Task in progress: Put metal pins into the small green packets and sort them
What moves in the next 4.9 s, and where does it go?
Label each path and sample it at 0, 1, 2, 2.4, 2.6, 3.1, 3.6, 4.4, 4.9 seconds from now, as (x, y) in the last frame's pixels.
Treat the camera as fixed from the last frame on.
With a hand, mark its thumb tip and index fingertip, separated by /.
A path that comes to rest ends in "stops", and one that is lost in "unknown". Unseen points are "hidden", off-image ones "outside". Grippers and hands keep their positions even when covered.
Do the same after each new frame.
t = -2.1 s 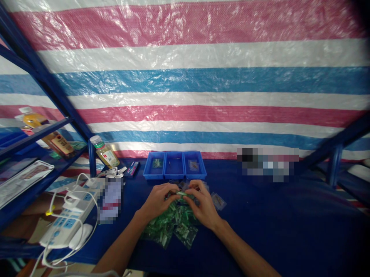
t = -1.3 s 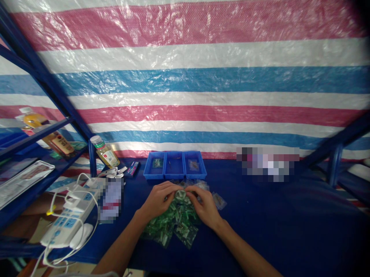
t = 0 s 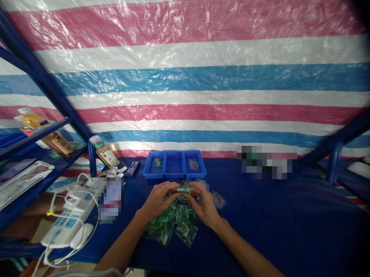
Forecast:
small green packet: (183, 189) (181, 192) (181, 191) (181, 189) (182, 188) (181, 187) (155, 165) stops
left hand: (179, 195)/(179, 190) (177, 193)/(180, 190) (171, 190)/(180, 186) (177, 193)/(178, 193) (178, 192)/(176, 194) (177, 190)/(175, 193) (157, 173)/(159, 169) stops
right hand: (187, 196)/(188, 186) (186, 195)/(184, 195) (193, 194)/(186, 188) (187, 194)/(188, 199) (186, 194)/(190, 204) (187, 193)/(189, 182) (185, 196)/(185, 187) (185, 196)/(183, 191) (193, 188)/(190, 189)

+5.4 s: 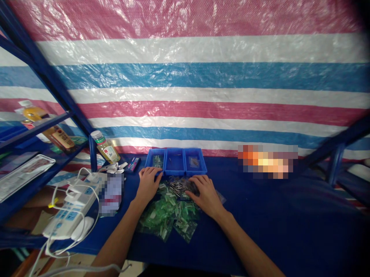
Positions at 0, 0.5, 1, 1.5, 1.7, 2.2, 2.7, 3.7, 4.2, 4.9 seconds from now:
small clear plastic bag: hidden hidden hidden (191, 187) (184, 190) (182, 190) (182, 192) (183, 193) (181, 193) (183, 187)
left hand: (162, 173)/(163, 171) (162, 173)/(163, 172) (161, 171)/(163, 169) (172, 183)/(175, 175) (184, 200)/(185, 188) (180, 192)/(180, 193) (182, 194)/(182, 194) (184, 198)/(182, 198) (181, 194)/(181, 197) (175, 189)/(184, 184)
right hand: (188, 191)/(189, 182) (193, 186)/(191, 181) (196, 186)/(191, 180) (199, 187)/(193, 184) (192, 196)/(187, 192) (186, 192)/(184, 192) (186, 193)/(184, 197) (186, 193)/(184, 198) (184, 194)/(183, 196) (187, 189)/(188, 188)

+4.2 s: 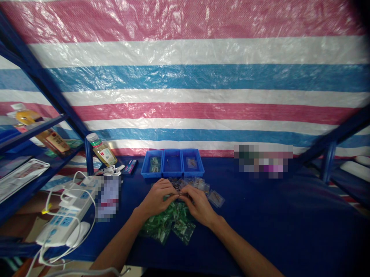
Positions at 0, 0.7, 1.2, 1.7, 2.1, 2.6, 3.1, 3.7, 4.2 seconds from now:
small clear plastic bag: (179, 195) (180, 189) (180, 190) (180, 188) (180, 188) (185, 185) (188, 187) hidden hidden
left hand: (178, 196)/(178, 199) (172, 191)/(181, 186) (177, 193)/(177, 192) (173, 189)/(178, 187) (176, 191)/(179, 188) (176, 191)/(177, 191) (175, 189)/(176, 191) (173, 187)/(177, 185) (173, 188)/(177, 180)
right hand: (181, 196)/(180, 198) (185, 191)/(185, 190) (185, 192)/(183, 192) (184, 189)/(185, 188) (186, 190)/(182, 189) (191, 185)/(191, 185) (193, 181)/(190, 176) (189, 188)/(187, 186) (190, 187)/(188, 188)

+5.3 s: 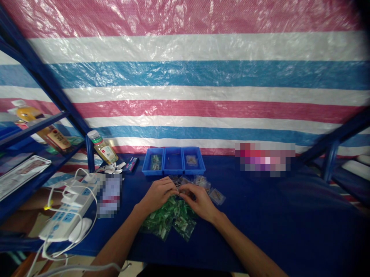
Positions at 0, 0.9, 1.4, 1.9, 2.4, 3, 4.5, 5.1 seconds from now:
left hand: (178, 192)/(178, 195) (177, 190)/(182, 185) (179, 191)/(180, 190) (178, 190)/(181, 189) (176, 189)/(180, 188) (177, 189)/(178, 188) (174, 186)/(181, 183) (178, 188)/(179, 188)
right hand: (180, 194)/(178, 192) (188, 188)/(182, 185) (183, 189)/(183, 191) (184, 188)/(183, 187) (184, 190)/(181, 188) (185, 187)/(189, 186) (188, 187)/(184, 184) (184, 188)/(185, 189)

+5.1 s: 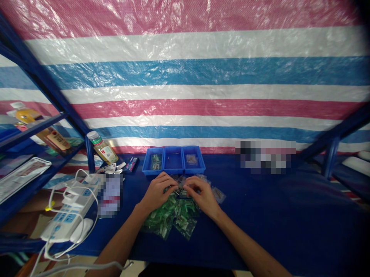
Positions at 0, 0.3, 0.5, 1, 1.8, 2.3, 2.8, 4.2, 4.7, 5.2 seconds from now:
left hand: (178, 187)/(179, 187) (176, 186)/(176, 186) (176, 187)/(180, 185) (176, 186)/(180, 184) (172, 181)/(176, 179) (175, 188)/(173, 187) (174, 190)/(173, 190) (179, 191)/(181, 193) stops
right hand: (184, 187)/(185, 188) (186, 186)/(189, 181) (188, 184)/(188, 183) (190, 182)/(190, 183) (191, 180)/(188, 174) (187, 184)/(185, 185) (187, 184)/(184, 185) (184, 192)/(180, 194) stops

